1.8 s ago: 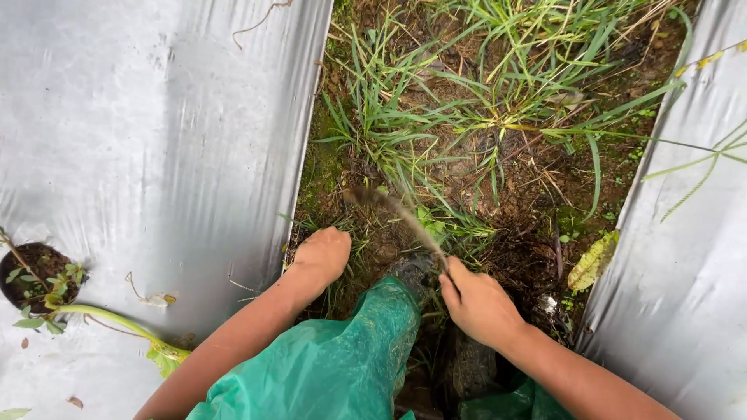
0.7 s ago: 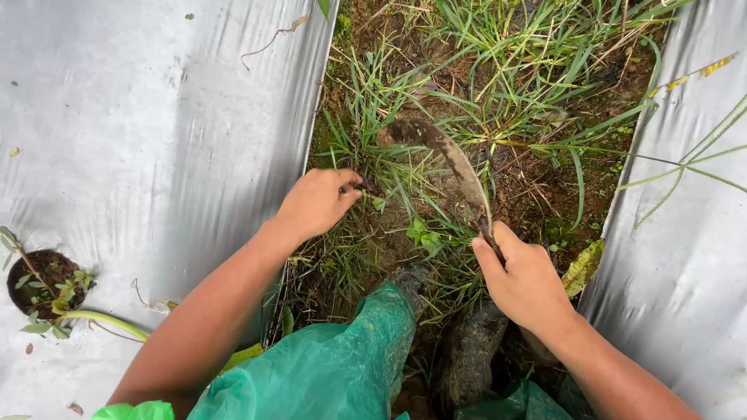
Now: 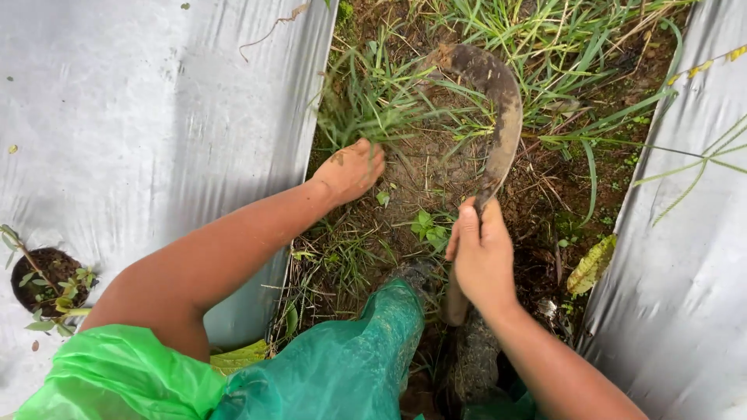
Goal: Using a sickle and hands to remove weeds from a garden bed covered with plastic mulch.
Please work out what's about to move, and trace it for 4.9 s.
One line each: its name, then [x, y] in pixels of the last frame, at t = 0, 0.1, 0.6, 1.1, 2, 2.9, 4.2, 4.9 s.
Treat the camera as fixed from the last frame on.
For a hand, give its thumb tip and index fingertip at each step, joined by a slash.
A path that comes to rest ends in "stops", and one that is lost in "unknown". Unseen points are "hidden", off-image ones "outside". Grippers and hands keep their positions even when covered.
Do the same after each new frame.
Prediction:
curved sickle with wooden handle: [493, 181] [474, 198] [467, 202] [487, 199] [470, 192] [454, 197] [419, 220] [457, 180]
small grass clump: [364, 117] [354, 114] [321, 128] [317, 128] [315, 128] [313, 126] [309, 131] [315, 157]
left hand: [366, 175]/[372, 165] [358, 169]/[359, 158] [342, 160]/[338, 159] [341, 158]/[339, 158] [341, 157]/[341, 157] [338, 153]/[339, 154] [337, 154]/[337, 159] [336, 176]/[336, 172]
right hand: [469, 207]/[454, 214] [453, 227]/[438, 243] [454, 226]/[438, 243] [466, 220]/[450, 236] [456, 217]/[442, 226] [439, 225]/[426, 239] [414, 246]/[426, 245] [442, 218]/[440, 227]

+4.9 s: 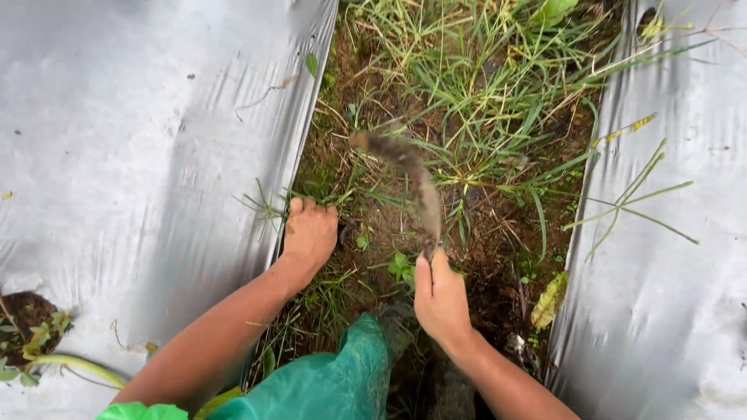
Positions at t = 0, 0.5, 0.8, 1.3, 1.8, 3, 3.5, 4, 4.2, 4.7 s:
curved sickle with wooden handle: [432, 228] [448, 225] [425, 235] [409, 241] [401, 252] [422, 243] [438, 238] [428, 241] [441, 239] [418, 251]
small grass clump: [301, 205] [296, 205] [298, 203] [297, 209] [320, 254] [352, 267] stops
left hand: [320, 223]/[320, 219] [330, 220]/[325, 215] [329, 220]/[324, 218] [333, 221]/[324, 224] [346, 273]/[339, 275] [348, 216]/[352, 217] [322, 202]/[337, 193] [333, 215]/[347, 211] [352, 235]/[366, 231] [330, 210]/[336, 203]
right hand: [419, 263]/[418, 271] [431, 253]/[417, 266] [422, 258]/[410, 259] [408, 270]/[401, 268] [410, 277]/[412, 270] [425, 268]/[420, 278] [423, 261]/[412, 262] [411, 268]/[402, 281] [431, 261]/[418, 274] [417, 272]/[410, 286]

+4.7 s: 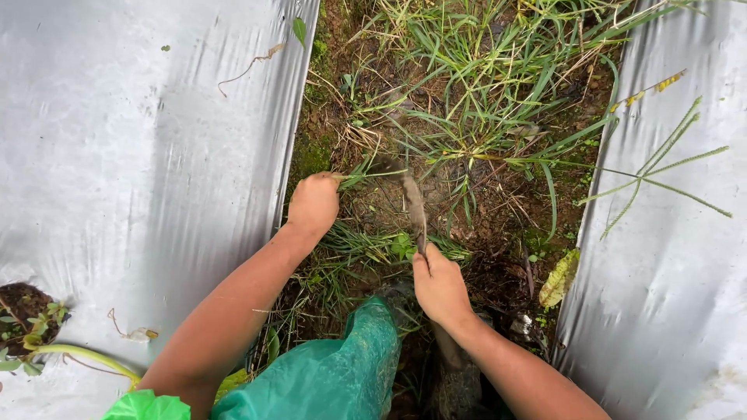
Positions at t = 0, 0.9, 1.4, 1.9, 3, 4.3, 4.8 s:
curved sickle with wooden handle: [420, 231] [406, 242] [539, 276] [559, 269] [579, 278] [686, 257] [593, 232]
spreading long-bladed grass clump: [472, 152] [472, 152] [472, 152] [472, 152] [472, 152] [484, 110] [428, 122]
left hand: [330, 191]/[336, 184] [325, 215]/[330, 202] [360, 223]/[353, 188] [442, 200]/[437, 209] [476, 178]/[473, 178] [485, 164]/[501, 154] [451, 151]/[439, 149]
right hand: [420, 253]/[413, 267] [415, 270]/[415, 265] [551, 309]/[562, 316] [540, 312]/[548, 294] [563, 326]/[571, 354] [622, 296]/[628, 282] [575, 266]/[569, 248]

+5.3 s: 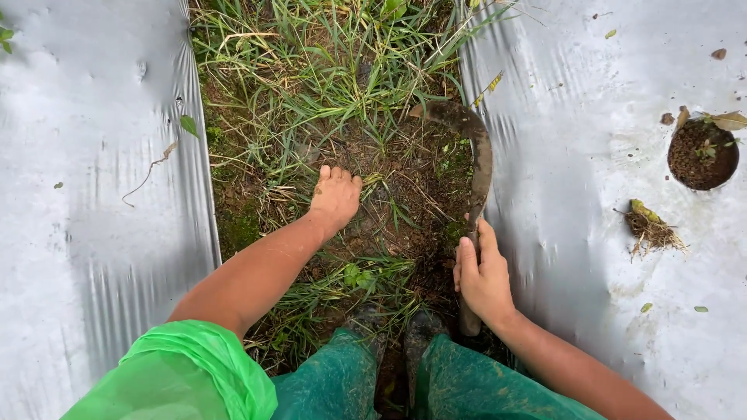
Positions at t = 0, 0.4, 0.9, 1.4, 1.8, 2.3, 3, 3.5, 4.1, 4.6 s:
curved sickle with wooden handle: [479, 201] [490, 196] [451, 220] [434, 222] [437, 223] [434, 230] [444, 225] [476, 199] [461, 192] [467, 204]
spreading long-bladed grass clump: [344, 181] [344, 183] [343, 186] [343, 188] [343, 188] [340, 197] [332, 209] [357, 219] stops
left hand: [351, 190]/[350, 190] [351, 190]/[350, 192] [349, 192]/[349, 193] [348, 194]/[348, 196] [348, 195]/[348, 195] [343, 204]/[343, 206] [332, 213]/[331, 217] [389, 195]/[397, 178] [362, 167]/[363, 167] [353, 191]/[357, 194]
right hand: [465, 240]/[463, 222] [474, 234]/[469, 213] [450, 254]/[453, 235] [439, 252]/[434, 241] [440, 253]/[438, 245] [438, 264]/[431, 256] [449, 255]/[445, 252] [474, 233]/[466, 225] [456, 222]/[451, 216] [458, 240]/[454, 233]

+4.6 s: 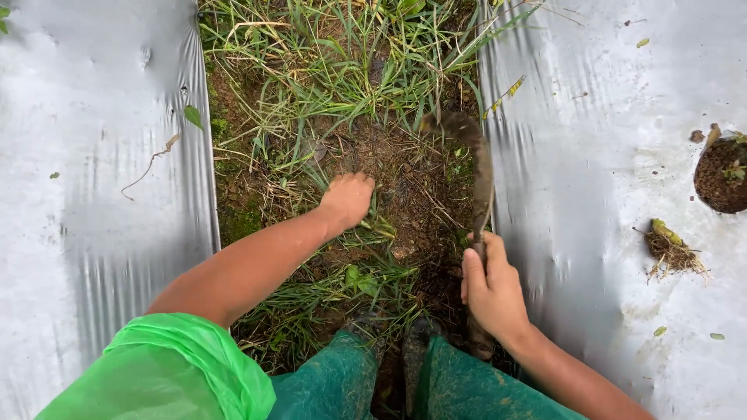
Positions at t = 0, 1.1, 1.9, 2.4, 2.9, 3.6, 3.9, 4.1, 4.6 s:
curved sickle with wooden handle: [481, 216] [392, 167] [285, 192] [279, 229] [293, 214] [308, 216] [304, 230] [311, 194] [316, 197]
left hand: [361, 192]/[364, 195] [308, 205]/[312, 194] [329, 195]/[327, 196] [331, 200]/[336, 190] [326, 223]/[334, 205] [337, 222]/[335, 197] [343, 221]/[342, 209] [352, 224]/[345, 215] [345, 224]/[347, 218]
right hand: [470, 253]/[465, 244] [408, 217]/[401, 198] [282, 234]/[296, 193] [277, 261]/[290, 233] [288, 253]/[306, 213] [309, 249]/[323, 227] [304, 266]/[320, 240] [301, 242]/[320, 203] [300, 240]/[320, 203]

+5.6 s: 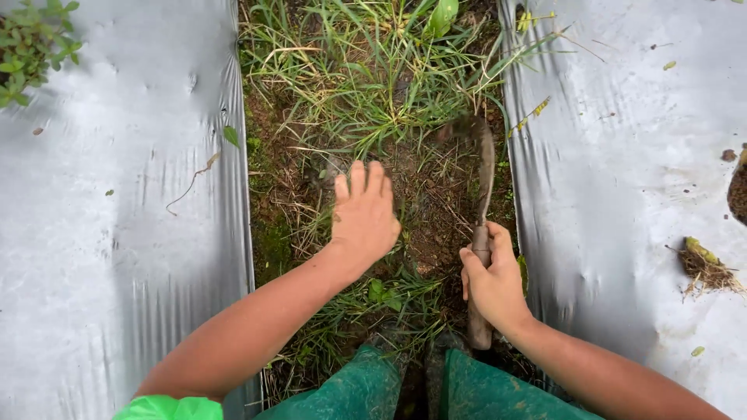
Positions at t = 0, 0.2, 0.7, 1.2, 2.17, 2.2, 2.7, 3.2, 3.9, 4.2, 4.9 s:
curved sickle with wooden handle: [484, 208] [518, 184] [504, 178] [470, 163] [464, 155] [470, 153] [456, 160] [516, 115] [445, 162] [494, 122] [530, 112]
dense grass clump with yellowish stems: [393, 119] [393, 119] [414, 74] [364, 106] [358, 120] [357, 120] [357, 121] [357, 125] [355, 133] stops
left hand: [386, 218]/[379, 186] [448, 203]/[440, 194] [405, 131]/[425, 106] [385, 126]/[372, 125] [381, 133]/[371, 136] [381, 133]/[371, 136] [381, 131]/[371, 138] [379, 137]/[368, 144] [381, 149]/[364, 146] [370, 150]/[362, 151] [362, 149]/[363, 150]
right hand: [468, 253]/[477, 231] [492, 230]/[504, 208] [487, 220]/[494, 197] [472, 189]/[470, 177] [461, 184]/[463, 179] [463, 181]/[465, 175] [453, 186]/[456, 181] [487, 165]/[488, 154] [444, 198]/[446, 198] [478, 165]/[484, 158] [489, 155]/[493, 152]

